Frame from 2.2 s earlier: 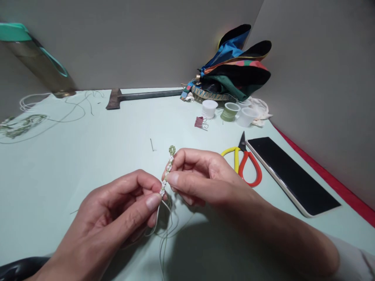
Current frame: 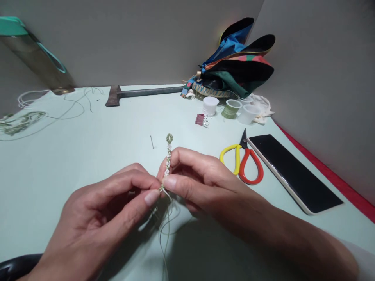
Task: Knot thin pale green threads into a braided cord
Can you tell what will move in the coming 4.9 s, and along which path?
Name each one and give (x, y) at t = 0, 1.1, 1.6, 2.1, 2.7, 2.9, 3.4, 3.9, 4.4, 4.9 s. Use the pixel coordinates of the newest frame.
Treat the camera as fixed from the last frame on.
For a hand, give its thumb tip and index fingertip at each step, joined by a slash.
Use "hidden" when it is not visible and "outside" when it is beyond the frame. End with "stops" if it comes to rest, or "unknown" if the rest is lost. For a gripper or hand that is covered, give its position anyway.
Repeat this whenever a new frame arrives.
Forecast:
braided pale green and white cord with loose threads: (167, 170) (166, 174) (159, 172) (150, 167) (168, 187) (168, 191) (168, 190) (169, 193) (150, 165) (147, 153)
left hand: (159, 191)/(160, 201) (159, 197)/(175, 205) (169, 188)/(160, 209) (156, 179)/(152, 205) (169, 194)/(164, 218) (170, 197)/(165, 224) (168, 198)/(158, 224) (168, 204)/(157, 234) (153, 170)/(147, 196) (152, 155)/(144, 179)
right hand: (160, 181)/(170, 188) (167, 185)/(181, 198) (162, 180)/(168, 190) (168, 193)/(161, 187) (156, 173)/(176, 189) (152, 174)/(175, 189) (165, 157)/(172, 175) (166, 156)/(177, 176) (146, 136)/(150, 148) (143, 134)/(148, 139)

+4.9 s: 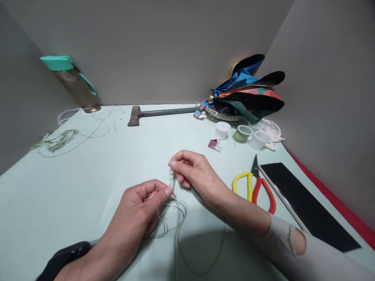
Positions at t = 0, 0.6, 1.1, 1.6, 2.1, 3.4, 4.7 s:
braided pale green and white cord with loose threads: (171, 181) (172, 180) (177, 193) (176, 191) (171, 184) (172, 196) (176, 187)
left hand: (175, 184)/(168, 205) (176, 185)/(168, 201) (180, 201)/(176, 216) (179, 204)/(176, 209) (171, 197)/(175, 201) (94, 253)/(108, 243) (170, 201)/(163, 215)
right hand: (168, 164)/(172, 168) (169, 163)/(172, 164) (174, 166)/(179, 167) (161, 218)/(173, 197) (173, 198)/(182, 201) (162, 206)/(176, 209) (165, 199)/(182, 203)

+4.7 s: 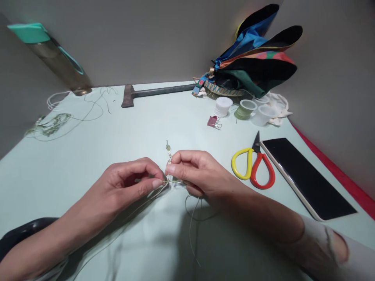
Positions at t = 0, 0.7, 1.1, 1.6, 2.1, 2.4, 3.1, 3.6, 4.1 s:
braided pale green and white cord with loose threads: (170, 162) (171, 160) (171, 160) (170, 161) (166, 162) (162, 162) (160, 165) (152, 169) (147, 183)
left hand: (164, 176)/(159, 189) (167, 183)/(162, 193) (162, 173)/(163, 181) (166, 179)/(164, 190) (165, 174)/(162, 183) (162, 171)/(162, 184) (166, 172)/(163, 180) (161, 177)/(154, 188) (161, 199)/(150, 204)
right hand: (158, 173)/(176, 176) (161, 172)/(178, 175) (159, 173)/(179, 178) (165, 178)/(176, 179) (160, 177)/(170, 174) (157, 185)/(168, 181) (159, 185)/(171, 184) (157, 185)/(165, 191) (153, 217)/(167, 212)

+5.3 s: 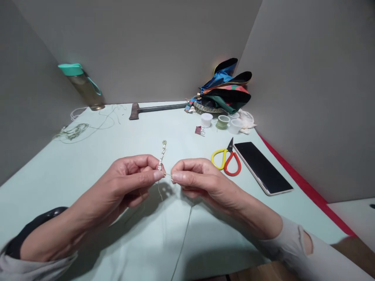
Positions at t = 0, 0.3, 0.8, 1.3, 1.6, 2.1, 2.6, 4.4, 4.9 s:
braided pale green and white cord with loose threads: (161, 161) (156, 163) (159, 178) (168, 162) (167, 158) (167, 158) (167, 158) stops
left hand: (170, 179)/(159, 177) (166, 181)/(154, 178) (168, 185)/(155, 194) (168, 162)/(166, 167) (167, 158)/(166, 164) (169, 159)/(161, 166) (169, 159)/(162, 166) (156, 186)/(145, 200) (138, 220)/(129, 240)
right hand: (171, 178)/(178, 185) (196, 189)/(206, 196) (212, 181)/(210, 185) (160, 146)/(160, 146) (159, 141)/(159, 142) (159, 139)/(159, 140) (157, 142)/(159, 140) (178, 200)/(167, 186) unknown

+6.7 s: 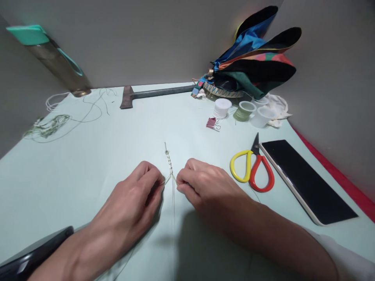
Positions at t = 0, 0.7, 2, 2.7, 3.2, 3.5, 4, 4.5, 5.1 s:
left hand: (165, 183)/(162, 194) (165, 190)/(157, 213) (180, 224)/(174, 262) (170, 197)/(173, 191) (176, 194)/(174, 193) (173, 192)/(176, 193) (123, 188)/(140, 191) (173, 183)/(169, 198) (168, 185)/(169, 197)
right hand: (182, 183)/(187, 195) (184, 199)/(192, 211) (170, 197)/(177, 201) (170, 196)/(181, 200) (169, 196)/(182, 201) (171, 195)/(178, 204) (171, 198)/(180, 204) (166, 198)/(176, 204) (170, 196)/(172, 210)

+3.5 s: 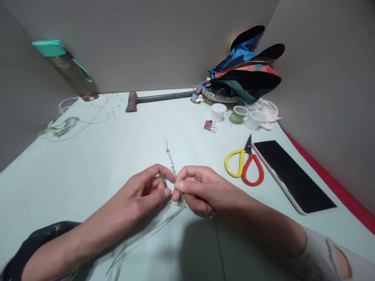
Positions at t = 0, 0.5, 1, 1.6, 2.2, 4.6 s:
left hand: (173, 182)/(176, 184) (131, 179)/(145, 183) (174, 174)/(170, 188) (170, 177)/(170, 188) (174, 183)/(172, 200) (173, 193)/(163, 201)
right hand: (172, 184)/(178, 191) (172, 187)/(180, 192) (168, 187)/(176, 192) (171, 187)/(173, 196) (169, 185)/(180, 193) (175, 191)/(186, 190)

